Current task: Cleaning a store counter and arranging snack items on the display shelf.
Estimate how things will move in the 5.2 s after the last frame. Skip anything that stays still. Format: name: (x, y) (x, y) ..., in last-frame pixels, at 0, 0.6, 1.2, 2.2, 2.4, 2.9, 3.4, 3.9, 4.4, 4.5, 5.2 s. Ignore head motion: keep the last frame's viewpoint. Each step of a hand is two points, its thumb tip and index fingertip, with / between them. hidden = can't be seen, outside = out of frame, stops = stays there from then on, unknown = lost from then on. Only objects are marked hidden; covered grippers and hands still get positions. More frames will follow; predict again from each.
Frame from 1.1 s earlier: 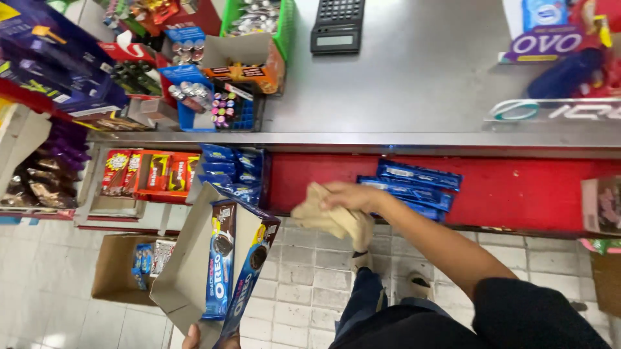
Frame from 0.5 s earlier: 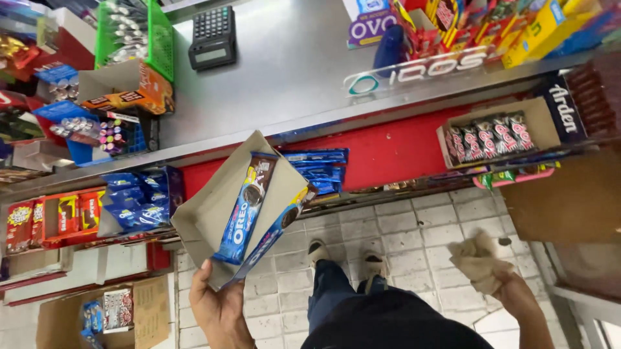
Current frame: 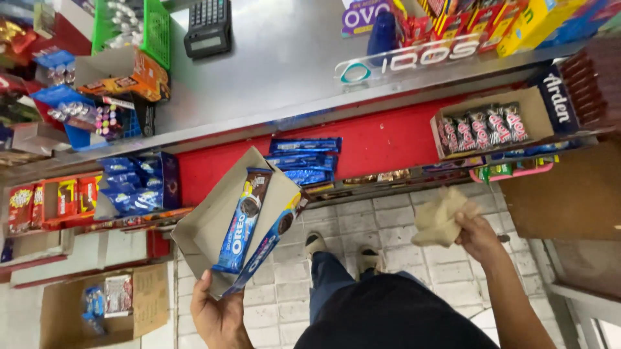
beige cleaning cloth: (441, 217) (423, 126) (481, 85) (265, 130) (269, 169) (402, 235) (411, 210) (426, 200) (497, 195) (554, 193) (507, 234)
cardboard Oreo display box with one pack: (240, 223) (214, 234) (187, 240) (165, 208) (185, 192) (323, 160) (378, 149) (384, 149) (396, 148) stops
left hand: (205, 276)/(205, 271) (184, 291)/(187, 274) (162, 294)/(160, 278) (134, 260)/(141, 248) (145, 238)/(153, 232) (279, 184)/(273, 170) (346, 156)/(335, 142) (358, 161)/(344, 147) (351, 170)/(350, 160) (334, 178)/(334, 170) (339, 186)/(343, 180)
right hand: (461, 215)/(454, 216) (478, 93)/(462, 92) (421, 78)/(430, 69) (268, 146)/(267, 131) (277, 152)/(271, 137) (411, 227)/(412, 212) (426, 201)/(426, 178) (440, 193)/(438, 177) (527, 201)/(519, 174) (595, 202)/(586, 174) (505, 242)/(504, 241)

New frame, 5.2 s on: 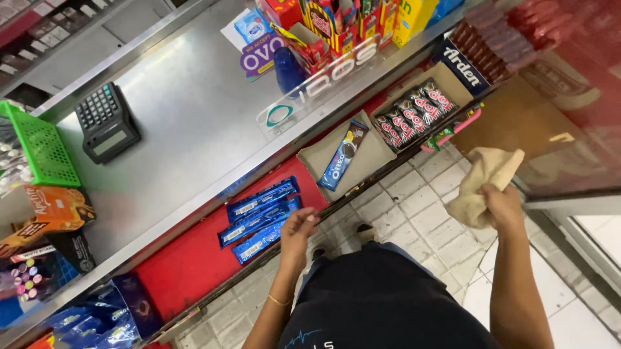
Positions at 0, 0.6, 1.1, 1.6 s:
beige cleaning cloth: (483, 184) (425, 209) (445, 231) (459, 209)
left hand: (313, 220)/(314, 212) (402, 191)/(432, 193) (421, 175)/(446, 200) (435, 191)/(421, 162)
right hand: (485, 193)/(483, 191) (428, 231)/(440, 199) (482, 234)/(477, 221) (505, 213)/(521, 206)

